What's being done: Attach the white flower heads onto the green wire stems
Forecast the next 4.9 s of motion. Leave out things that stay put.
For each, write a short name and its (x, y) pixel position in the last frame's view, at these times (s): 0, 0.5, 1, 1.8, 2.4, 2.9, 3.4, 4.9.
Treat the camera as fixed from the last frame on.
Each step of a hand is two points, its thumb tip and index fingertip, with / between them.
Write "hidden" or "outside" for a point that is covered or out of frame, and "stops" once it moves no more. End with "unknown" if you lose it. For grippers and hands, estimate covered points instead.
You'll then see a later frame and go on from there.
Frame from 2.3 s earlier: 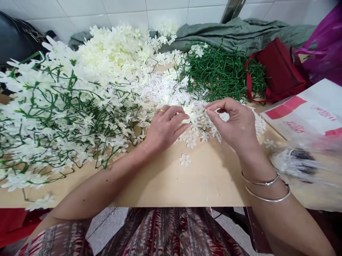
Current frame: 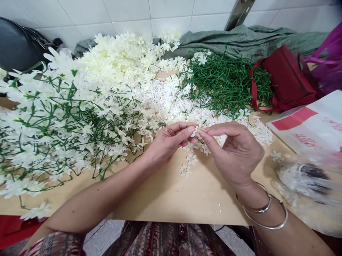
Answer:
white flower head: (196, 132) (196, 129) (197, 129) (200, 128) (217, 117) (214, 118) (213, 121) (207, 122)
left hand: (198, 129)/(197, 129) (197, 126)/(197, 130) (196, 130)/(195, 129) (197, 133)/(198, 129) (182, 118)/(184, 114) (178, 119)/(181, 115) (186, 137)/(190, 136) (168, 117)/(177, 113)
right hand: (201, 134)/(207, 137) (199, 139)/(191, 142) (197, 143)/(188, 147) (201, 129)/(202, 131) (215, 117)/(219, 115) (211, 119)/(216, 119) (209, 119)/(213, 120) (207, 121)/(209, 119)

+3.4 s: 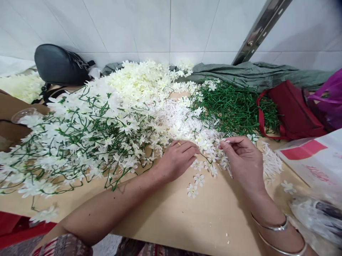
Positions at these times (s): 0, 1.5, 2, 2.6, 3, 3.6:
bent green wire stem: hidden (196, 142) (194, 144) (197, 150) (200, 146) hidden
white flower head: (223, 142) (218, 143) (218, 139) (220, 137) (217, 137) (222, 139)
left hand: (196, 155)/(199, 154) (184, 137)/(192, 134) (196, 155)/(205, 158) (190, 147)/(192, 148) (193, 148)/(195, 149) (199, 152)/(200, 151)
right hand: (220, 140)/(223, 141) (218, 142)/(219, 140) (218, 141)/(219, 138) (220, 139)/(217, 137) (218, 139)/(215, 138) (225, 141)/(221, 139)

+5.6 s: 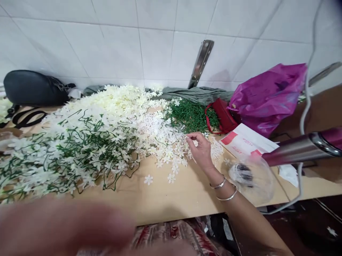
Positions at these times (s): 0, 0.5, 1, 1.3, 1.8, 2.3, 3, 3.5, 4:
bent green wire stem: hidden hidden hidden hidden (176, 133) (176, 150) (171, 157) (168, 152) (173, 147)
white flower head: (186, 137) (196, 150) (190, 134) (193, 136) (193, 139) (185, 146) (189, 142) (179, 158) (186, 145)
right hand: (189, 138)/(188, 138) (196, 152)/(197, 150) (190, 136)/(191, 135) (193, 138)/(193, 136) (191, 140)/(193, 137) (183, 146)/(184, 145) (188, 144)/(190, 143) (176, 158)/(176, 160) (183, 146)/(184, 146)

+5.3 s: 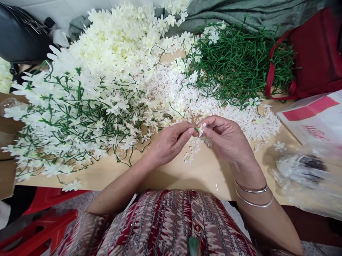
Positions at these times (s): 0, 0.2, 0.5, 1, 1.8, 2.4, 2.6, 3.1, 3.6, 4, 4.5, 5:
bent green wire stem: (196, 129) (195, 129) (193, 131) (189, 128) (188, 127) (189, 132) (189, 131) (166, 177) (176, 152) (173, 157) (172, 146) (172, 146)
white flower head: (202, 130) (202, 130) (198, 131) (191, 128) (189, 129) (189, 132) (189, 131) (176, 187) (186, 166) (193, 151) stops
left hand: (195, 130)/(197, 136) (196, 132)/(192, 143) (194, 132)/(187, 144) (192, 131)/(192, 141) (190, 130)/(189, 143) (194, 135)/(185, 146) (193, 129)/(188, 142) (180, 182)/(178, 185) (195, 137)/(191, 140) (196, 145)/(194, 139) (185, 124)/(186, 122) (180, 120)/(179, 115)
right hand: (196, 130)/(199, 129) (197, 131)/(198, 132) (194, 131)/(198, 133) (192, 130)/(195, 131) (192, 131)/(194, 128) (189, 133)/(194, 134) (191, 128)/(195, 128) (175, 168)/(164, 157) (207, 118)/(201, 115) (216, 116)/(215, 114) (191, 121)/(190, 124) (190, 102)/(181, 101)

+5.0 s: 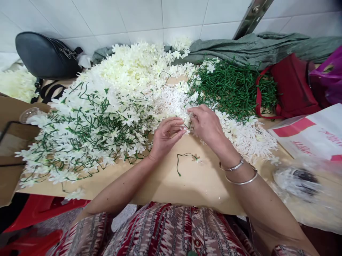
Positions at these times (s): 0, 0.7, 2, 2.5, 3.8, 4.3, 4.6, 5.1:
white flower head: (188, 118) (190, 118) (202, 86) (207, 87) (219, 81) (228, 123) (222, 129) (227, 130)
left hand: (186, 132)/(185, 128) (179, 122)/(175, 122) (203, 80)/(198, 81) (208, 89)/(210, 81) (204, 87)/(206, 83) (194, 139)/(200, 139) (187, 148)/(192, 146) (191, 135)/(193, 135)
right hand: (193, 117)/(186, 116) (198, 114)/(189, 113) (206, 93)/(209, 94) (207, 91)/(212, 91) (216, 83)/(222, 86) (224, 123)/(227, 122) (219, 127)/(221, 128) (225, 130)/(225, 129)

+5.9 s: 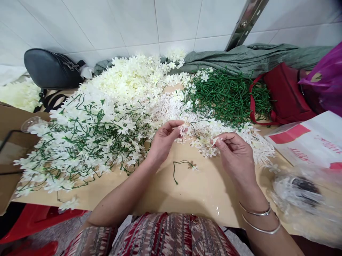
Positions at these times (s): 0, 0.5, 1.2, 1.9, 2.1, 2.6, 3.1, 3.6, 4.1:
bent green wire stem: (176, 163) (178, 161) (181, 157) (188, 159) (184, 161) (189, 155) (195, 149) (195, 151) (192, 161)
white flower head: (194, 167) (194, 167) hidden hidden hidden hidden (188, 167) (187, 173) (193, 168)
white flower head: (215, 141) (225, 137) (222, 139) (216, 142) (216, 141) (215, 142) (206, 150) (199, 151) (197, 154)
left hand: (184, 126)/(184, 123) (193, 162)/(201, 159) (180, 163)/(181, 154) (191, 160)/(188, 156) (187, 158)/(185, 155) (183, 160)/(186, 157) (190, 147)/(195, 156) (195, 151)/(195, 160) (195, 154)/(194, 164)
right hand: (213, 141)/(214, 140) (223, 138)/(226, 138) (219, 139)/(223, 138) (213, 142)/(215, 141) (213, 142)/(215, 142) (212, 143)/(214, 142) (204, 150)/(205, 149) (197, 151)/(199, 151) (195, 153)/(197, 154)

